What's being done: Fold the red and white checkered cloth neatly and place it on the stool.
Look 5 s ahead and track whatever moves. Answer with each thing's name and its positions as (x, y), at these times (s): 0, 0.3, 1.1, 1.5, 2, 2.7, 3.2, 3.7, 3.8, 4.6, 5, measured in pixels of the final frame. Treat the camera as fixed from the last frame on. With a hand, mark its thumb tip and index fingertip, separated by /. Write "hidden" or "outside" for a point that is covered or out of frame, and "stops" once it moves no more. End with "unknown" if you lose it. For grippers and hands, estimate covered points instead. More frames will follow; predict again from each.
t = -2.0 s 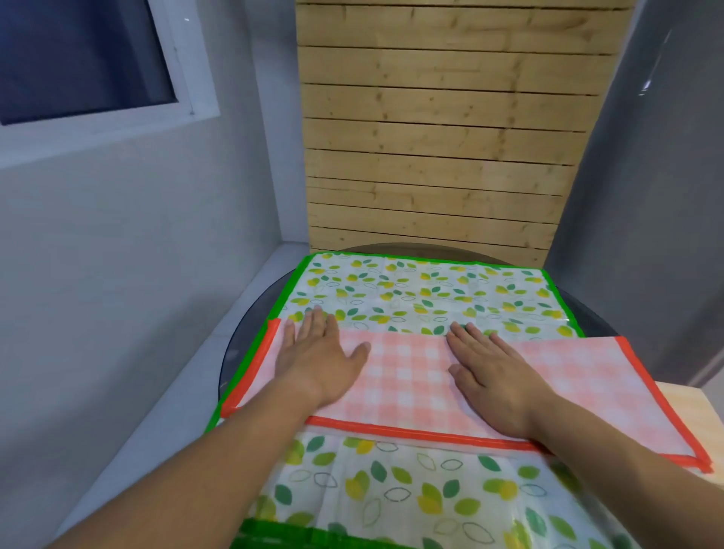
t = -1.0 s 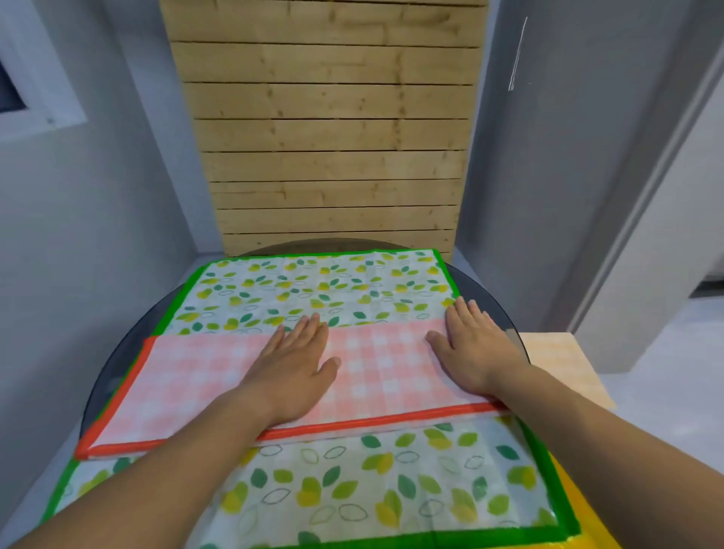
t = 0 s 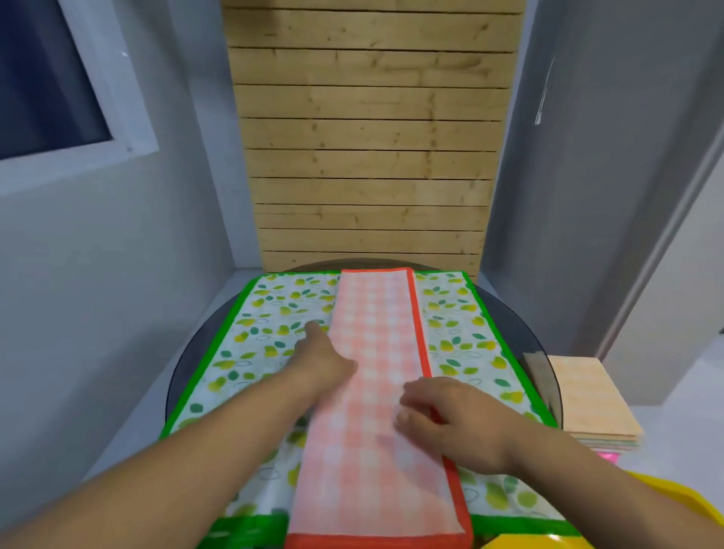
red and white checkered cloth: (376, 379) (378, 374) (374, 384) (375, 384) (373, 370) (381, 347) (381, 349) (373, 359) stops
left hand: (355, 364)/(320, 334) (369, 489)/(370, 450) outside/(371, 495) outside/(371, 492) outside/(362, 467) (338, 369)/(344, 370) (350, 375)/(343, 358) (354, 402)/(344, 382) (368, 412)/(346, 379) (345, 422)/(347, 374) (359, 454)/(360, 371)
right hand: (399, 410)/(427, 421) (392, 478)/(400, 444) outside outside/(406, 548) (400, 494)/(403, 497) (400, 291)/(409, 284) (417, 365)/(427, 318) (390, 409)/(406, 386) (381, 414)/(405, 393) (438, 411)/(436, 369) (398, 445)/(399, 402)

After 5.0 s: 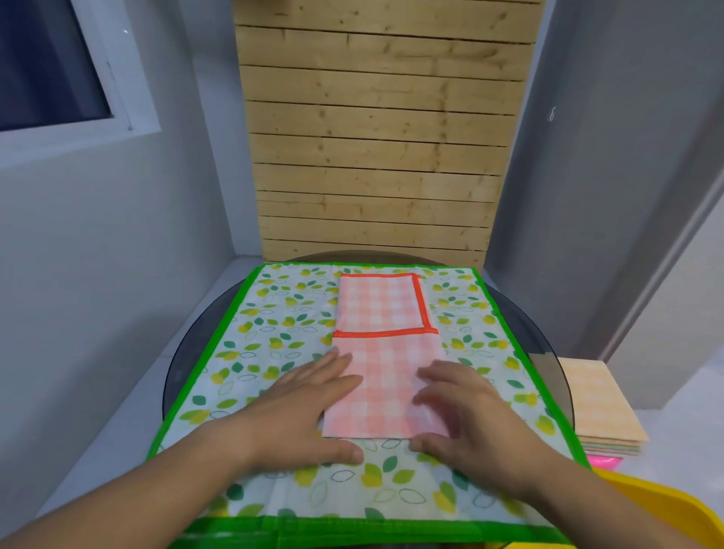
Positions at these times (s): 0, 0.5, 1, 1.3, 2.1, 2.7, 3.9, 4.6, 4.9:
red and white checkered cloth: (382, 353) (381, 348) (401, 349) (399, 329) (387, 353) (389, 351) (392, 353) (412, 341) (536, 353)
left hand: (365, 454)/(366, 368) (364, 472)/(360, 353) (350, 371)/(360, 354) (346, 349)/(346, 364) (350, 372)/(345, 358) (385, 372)/(350, 348) (356, 347)/(334, 322) (379, 338)/(357, 308) (495, 362)/(465, 314)
right hand: (406, 447)/(408, 402) (418, 413)/(414, 404) (442, 327)/(442, 329) (442, 317)/(449, 306) (426, 368)/(427, 348) (395, 380)/(425, 358) (442, 342)/(454, 320) (457, 339)/(456, 317) (596, 357)/(592, 330)

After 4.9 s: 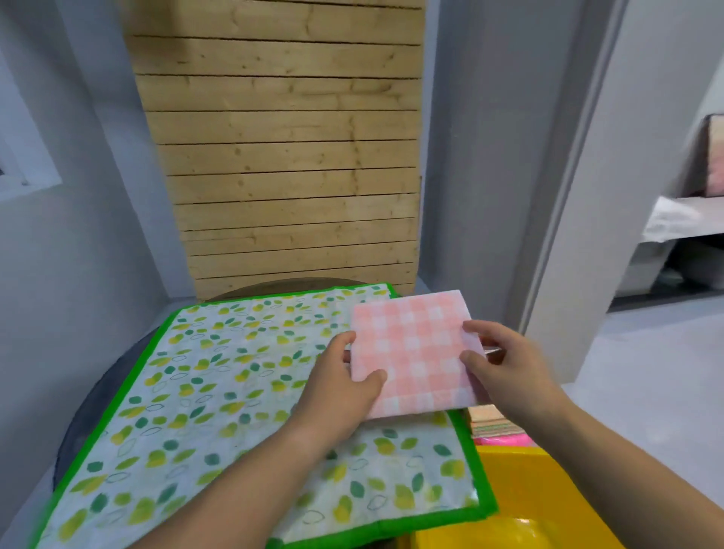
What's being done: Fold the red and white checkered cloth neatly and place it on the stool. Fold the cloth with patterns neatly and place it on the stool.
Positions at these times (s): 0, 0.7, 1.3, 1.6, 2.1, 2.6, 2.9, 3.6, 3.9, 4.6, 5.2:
red and white checkered cloth: (416, 354) (534, 380) (491, 375) (493, 376) (505, 372) stops
leaf-patterned cloth with green trim: (266, 391) (266, 391) (266, 391) (266, 391) (266, 391) (266, 391) (301, 380) (305, 384) (303, 383) (298, 355) (321, 361)
left hand: (383, 368)/(358, 329) (538, 391)/(493, 367) (505, 382)/(464, 365) (501, 384)/(459, 365) (540, 348)/(498, 338) (301, 483)/(295, 477) outside/(260, 494) outside/(257, 496) outside/(246, 494) (211, 434)/(200, 446) (245, 318)/(231, 325)
right hand: (464, 349)/(460, 326) (580, 375)/(571, 360) (518, 377)/(521, 363) (518, 377)/(523, 362) (568, 357)/(560, 348) (348, 465)/(343, 440) outside/(295, 522) (289, 547)/(296, 546) (289, 518)/(298, 522) (318, 423)/(337, 434) (326, 305)/(335, 311)

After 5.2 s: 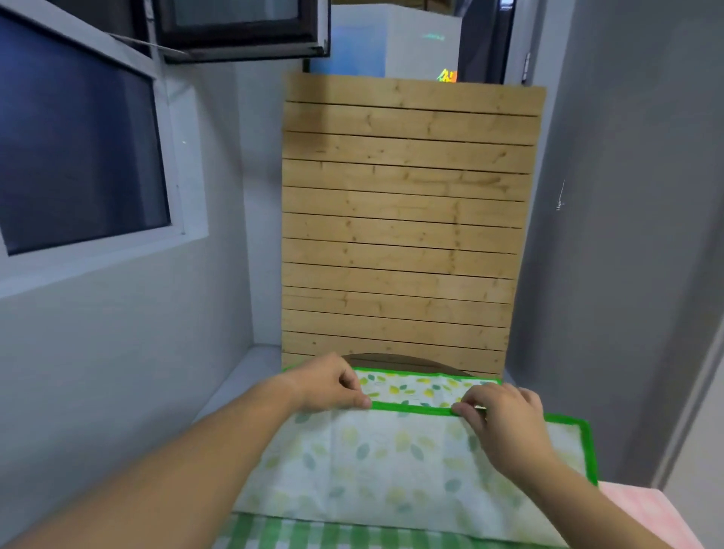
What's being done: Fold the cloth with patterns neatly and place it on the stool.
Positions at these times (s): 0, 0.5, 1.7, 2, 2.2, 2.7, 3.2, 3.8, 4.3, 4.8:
leaf-patterned cloth with green trim: (407, 453) (394, 462) (388, 460) (397, 450) (395, 448) (392, 443) (393, 442) (393, 441) (394, 440) (404, 505)
left hand: (372, 403)/(356, 408) (369, 419)/(358, 425) (385, 478)/(365, 430) (383, 476)/(363, 430) (383, 477)/(362, 430) (314, 459)/(294, 421) (376, 502)/(378, 467) (373, 521)/(370, 505) (379, 504)/(380, 508) outside/(390, 489)
right hand: (454, 406)/(465, 416) (436, 422)/(447, 433) (431, 415)/(450, 430) (399, 476)/(405, 443) (402, 487)/(418, 444) (407, 496)/(431, 449) (471, 498)/(494, 456) (430, 524)/(431, 517) (434, 518)/(434, 520) outside

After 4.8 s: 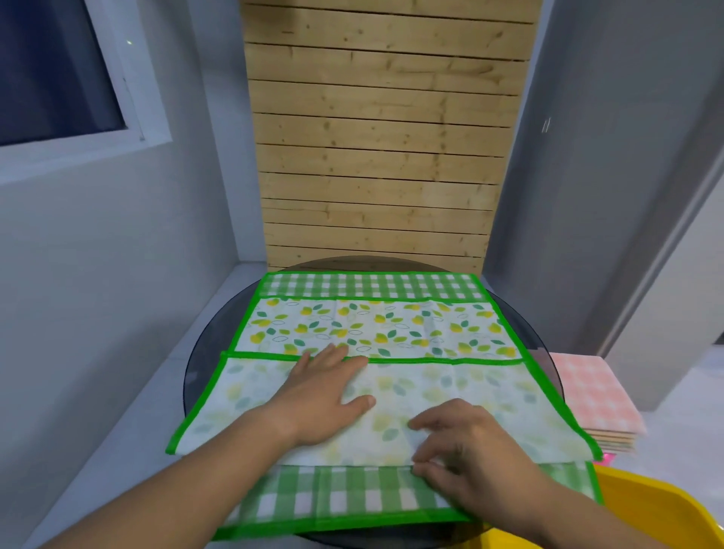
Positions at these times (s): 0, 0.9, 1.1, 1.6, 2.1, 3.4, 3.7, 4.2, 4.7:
leaf-patterned cloth with green trim: (385, 379) (380, 373) (383, 369) (383, 370) (389, 365) (392, 399) (388, 399) (378, 404) (385, 401)
left hand: (373, 394)/(369, 355) (373, 382)/(366, 342) (372, 384)/(365, 344) (371, 383)/(366, 345) (367, 373)/(365, 323) (394, 459)/(399, 400) (386, 388)/(381, 364) (283, 360)/(249, 337) (376, 382)/(372, 347)
right hand: (410, 471)/(414, 465) (416, 289)/(423, 295) (423, 279)/(430, 286) (422, 286)/(425, 292) (439, 266)/(441, 273) (409, 389)/(405, 351) (396, 388)/(398, 352) (399, 388)/(396, 352) (398, 388)/(402, 349)

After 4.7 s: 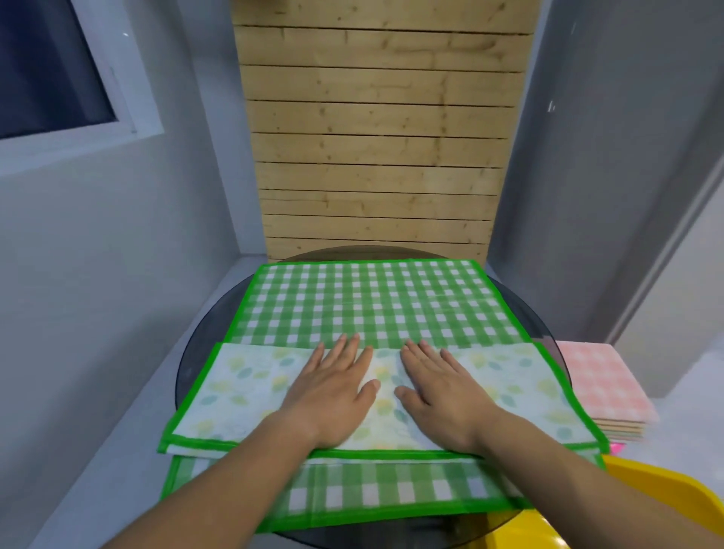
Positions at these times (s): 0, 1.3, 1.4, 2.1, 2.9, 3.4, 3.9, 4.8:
leaf-patterned cloth with green trim: (385, 396) (385, 363) (386, 363) (385, 377) (382, 381) (377, 355) (379, 336) (373, 332)
left hand: (375, 376)/(371, 340) (361, 346)/(345, 340) (359, 356)/(337, 324) (390, 546)/(395, 426) outside/(391, 426) (349, 392)/(356, 376) (342, 358)/(321, 348) (371, 374)/(344, 351)
right hand: (398, 383)/(402, 341) (431, 380)/(450, 406) (429, 386)/(440, 407) outside/(436, 503) (432, 500)/(432, 491) (421, 331)/(418, 330) (429, 367)/(433, 335) (400, 373)/(414, 354)

